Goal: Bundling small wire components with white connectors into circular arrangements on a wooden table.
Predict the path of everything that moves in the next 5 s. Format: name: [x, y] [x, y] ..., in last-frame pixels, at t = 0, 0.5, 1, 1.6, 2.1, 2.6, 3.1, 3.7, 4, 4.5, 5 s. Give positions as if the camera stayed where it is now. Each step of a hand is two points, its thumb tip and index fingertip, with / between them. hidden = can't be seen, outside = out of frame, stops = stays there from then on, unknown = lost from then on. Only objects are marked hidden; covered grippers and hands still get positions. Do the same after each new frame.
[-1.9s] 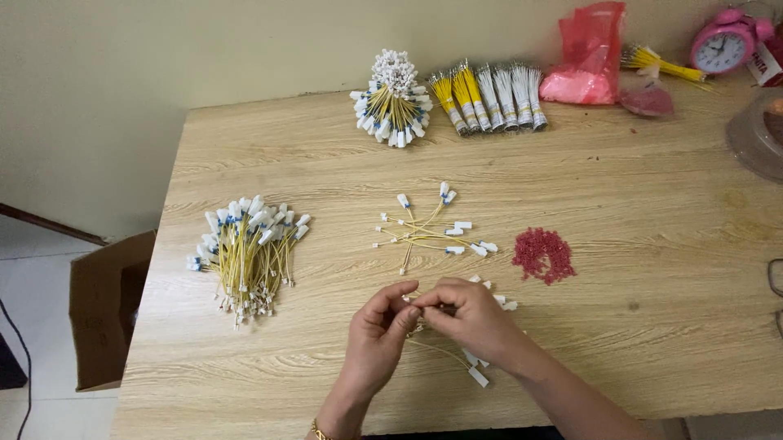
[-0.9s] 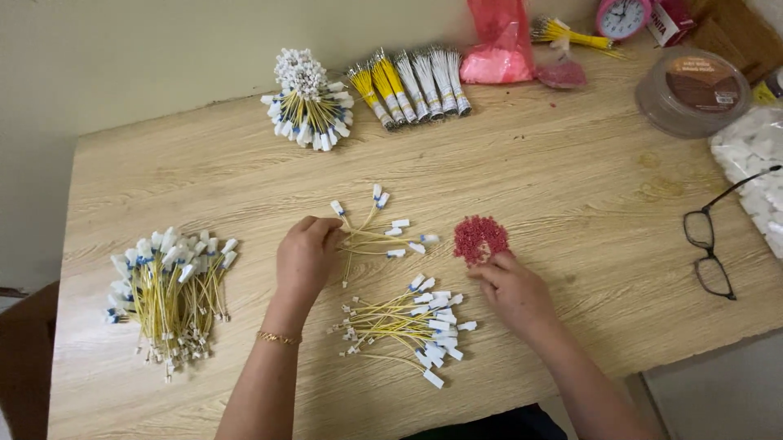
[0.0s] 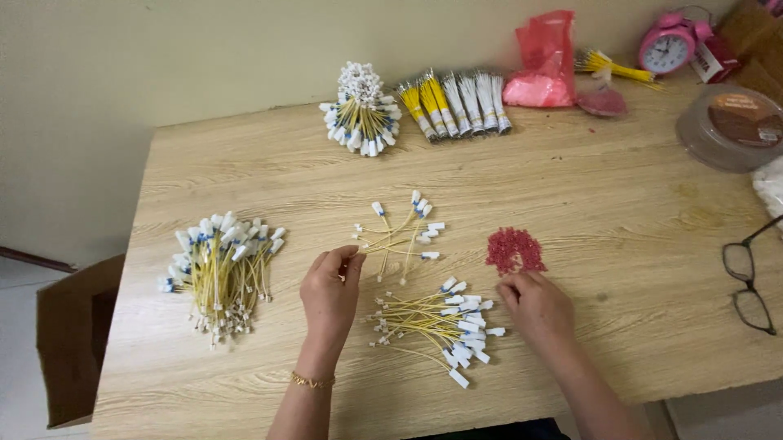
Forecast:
yellow wire with white connectors: [399, 242] [411, 248] [405, 246] [415, 281] [408, 307] [410, 311] [414, 315] [422, 321] hidden hidden hidden
left hand: [361, 257]/[356, 250] [424, 286]/[401, 281] [387, 269]/[383, 274] [377, 295]/[383, 285] [379, 302]/[376, 290] [389, 308]/[385, 291] [394, 316]/[387, 294] [390, 326]/[386, 304] [371, 316]/[371, 311] [353, 268]/[348, 257] [349, 270]/[346, 269]
right hand: [502, 291]/[505, 286] [511, 296]/[514, 295] [487, 297]/[479, 288] [423, 307]/[416, 294] [400, 310]/[395, 304] [398, 315]/[390, 308] [398, 323]/[394, 317] [393, 325]/[387, 326] [448, 289]/[434, 278] [527, 297]/[515, 289] [493, 290]/[490, 282]

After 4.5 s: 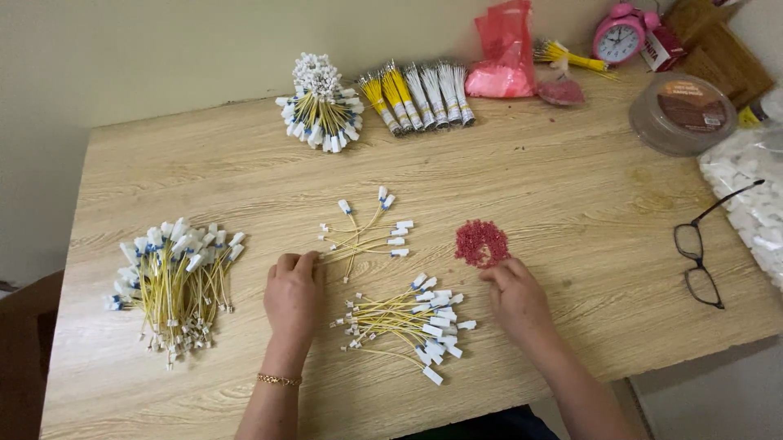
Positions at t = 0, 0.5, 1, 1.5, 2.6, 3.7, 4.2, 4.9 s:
yellow wire with white connectors: [360, 249] [353, 250] [349, 255] [338, 256] [374, 315] [381, 336] hidden hidden
left hand: [320, 268]/[314, 257] [316, 271]/[312, 270] [316, 274]/[313, 270] [307, 278]/[314, 271] [360, 315]/[349, 293] [366, 336]/[358, 313] [318, 325]/[317, 321] [343, 232]/[341, 232]
right hand: [496, 286]/[484, 279] [463, 281]/[460, 273] [451, 271]/[458, 272] [435, 281]/[424, 275] [367, 320]/[358, 312] [375, 335]/[363, 335] [464, 270]/[455, 259] [462, 282]/[463, 281]

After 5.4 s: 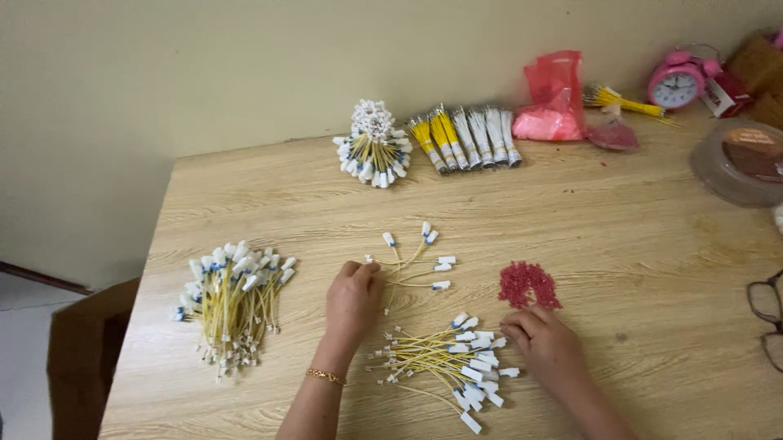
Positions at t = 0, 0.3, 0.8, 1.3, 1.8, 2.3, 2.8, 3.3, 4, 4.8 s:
yellow wire with white connectors: [410, 259] [409, 264] [407, 266] [393, 275] [420, 344] [433, 350] [435, 356] [435, 353] hidden hidden
left hand: [377, 276]/[377, 266] [383, 283]/[380, 283] [380, 288]/[371, 284] [364, 283]/[361, 286] [394, 330]/[392, 324] [407, 345]/[399, 337] [412, 353]/[401, 339] [410, 352]/[398, 334] [361, 327]/[365, 320] [355, 286]/[355, 278]
right hand: [505, 329]/[506, 325] [505, 328]/[509, 329] [500, 331]/[502, 317] [508, 332]/[506, 333] [450, 351]/[447, 337] [418, 345]/[409, 338] [419, 354]/[418, 350] [424, 350]/[415, 345] [423, 342]/[411, 336] [552, 337]/[545, 331]

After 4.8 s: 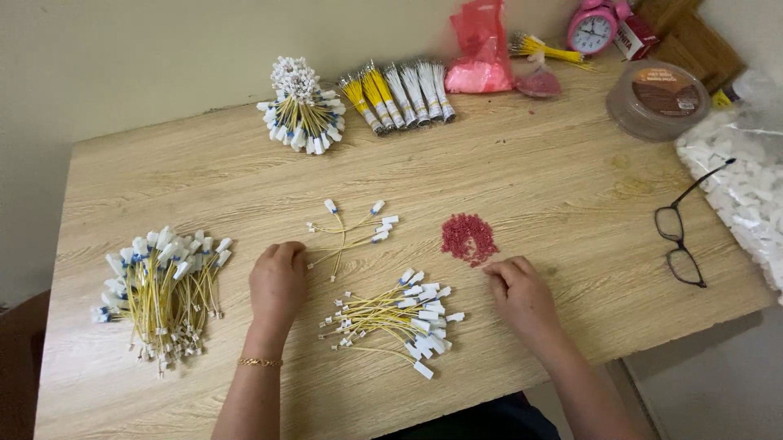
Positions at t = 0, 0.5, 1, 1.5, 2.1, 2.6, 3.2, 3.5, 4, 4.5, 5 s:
yellow wire with white connectors: [344, 246] [322, 253] [358, 266] [387, 296] [383, 313] [386, 314] [399, 304] [401, 301] [412, 301] [403, 313] [402, 311]
left hand: [302, 255]/[301, 248] [275, 267]/[272, 261] [308, 293]/[305, 282] [349, 307]/[348, 298] [341, 309]/[346, 310] [360, 320]/[352, 311] [364, 322]/[347, 307] [359, 316]/[369, 314] [363, 320]/[356, 309] stops
right hand: [495, 278]/[488, 274] [492, 279]/[482, 271] [471, 279]/[472, 276] [440, 301]/[443, 299] [370, 322]/[368, 317] [367, 321]/[364, 315] [368, 320]/[364, 315] [376, 319]/[366, 313] [374, 322]/[367, 315] [372, 322]/[370, 315] [371, 323]/[369, 321]

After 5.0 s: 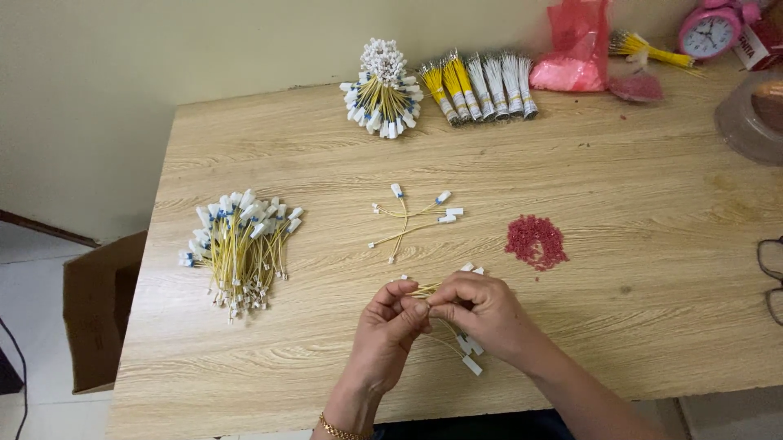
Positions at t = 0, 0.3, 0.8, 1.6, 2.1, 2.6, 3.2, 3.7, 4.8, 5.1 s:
yellow wire with white connectors: [462, 302] [466, 300] [437, 293] hidden hidden hidden hidden hidden hidden hidden
yellow wire with white connectors: [409, 230] [409, 230] [409, 230] [408, 233] [417, 262] [430, 291] [440, 296] [448, 298] hidden hidden
left hand: [423, 309]/[414, 288] [424, 311]/[414, 288] [407, 304]/[408, 288] [371, 249]/[368, 248] [379, 267]/[384, 264] [401, 284]/[398, 272] [418, 297]/[411, 278] [421, 301]/[415, 280] [382, 277]/[384, 270] [369, 220]/[377, 199]
right hand: [430, 308]/[429, 306] [438, 309]/[431, 308] [468, 286]/[463, 281] [540, 274]/[543, 276] [466, 285]/[460, 278] [429, 296]/[420, 285] [426, 297]/[422, 295] [427, 303]/[421, 306] [474, 266]/[463, 257] [556, 283]/[540, 266]

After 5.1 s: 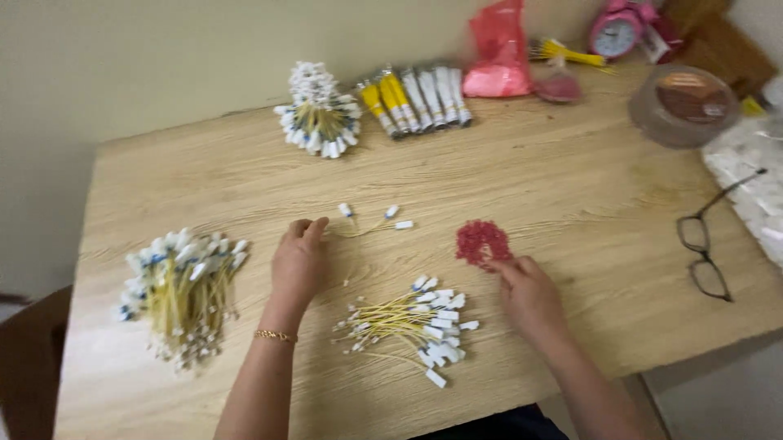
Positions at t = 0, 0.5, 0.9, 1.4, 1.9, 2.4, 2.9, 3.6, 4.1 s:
yellow wire with white connectors: [363, 231] [362, 236] [365, 232] [331, 224] [373, 242] [375, 278] [387, 317] [399, 325] [399, 323]
left hand: [318, 245]/[324, 222] [324, 243]/[323, 236] [328, 244]/[326, 237] [317, 245]/[319, 239] [341, 283]/[338, 273] [345, 296]/[353, 302] [369, 311]/[375, 322] [375, 318]/[379, 329] [376, 323]/[378, 334]
right hand: [506, 284]/[489, 269] [509, 287]/[504, 279] [500, 286]/[501, 285] [508, 286]/[510, 288] [457, 300]/[454, 292] [413, 324]/[406, 308] [383, 312]/[369, 311] [382, 325]/[378, 322] [383, 326]/[372, 325]

